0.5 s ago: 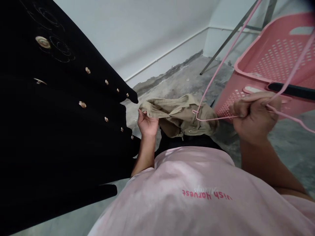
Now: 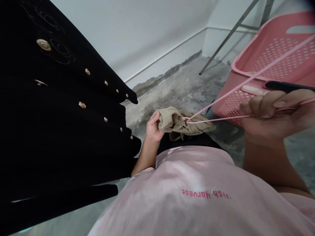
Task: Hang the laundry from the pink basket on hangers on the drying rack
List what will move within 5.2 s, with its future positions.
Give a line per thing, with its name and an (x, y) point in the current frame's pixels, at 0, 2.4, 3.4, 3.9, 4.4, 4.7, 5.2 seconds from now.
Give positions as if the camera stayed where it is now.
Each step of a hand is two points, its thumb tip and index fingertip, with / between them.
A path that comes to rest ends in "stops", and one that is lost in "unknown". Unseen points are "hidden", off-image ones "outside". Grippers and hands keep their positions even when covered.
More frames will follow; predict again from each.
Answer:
khaki shirt: (180, 123) (190, 113) (188, 124) (182, 102) (188, 112) (184, 123) (188, 126)
pink hanger: (261, 88) (232, 103) (203, 114) (148, 87) (148, 99) (149, 105) (167, 106)
right hand: outside/(280, 113) (220, 102)/(231, 113) (201, 112)/(206, 114) unknown

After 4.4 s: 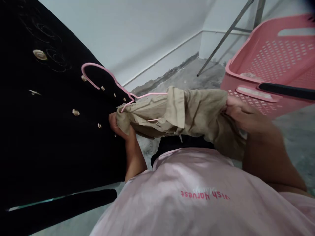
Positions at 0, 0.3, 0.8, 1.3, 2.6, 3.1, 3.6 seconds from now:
khaki shirt: (185, 115) (181, 126) (184, 129) (184, 124) (195, 118) (193, 92) (190, 42)
pink hanger: (145, 103) (146, 109) (164, 109) (164, 107) (166, 85) (161, 20) hidden
right hand: (230, 109)/(214, 111) (234, 107)/(210, 113) (213, 122)/(216, 125) (218, 105)/(220, 108) (242, 105)/(237, 103) unknown

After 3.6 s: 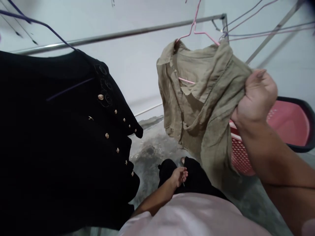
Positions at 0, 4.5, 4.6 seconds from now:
khaki shirt: (202, 105) (160, 108) (160, 108)
pink hanger: (194, 34) (144, 21) (144, 21)
purple hanger: (258, 26) (254, 134) (247, 143)
right hand: (258, 68)/(242, 80) (232, 178)/(233, 173) (233, 172)/(235, 172)

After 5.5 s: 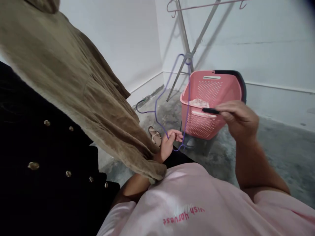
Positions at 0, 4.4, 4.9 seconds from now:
purple hanger: (170, 105) hidden (164, 126)
white garment: (199, 104) (164, 145) (164, 152)
right hand: (217, 113)/(211, 110) (173, 144)/(170, 138) (165, 165)/(163, 160)

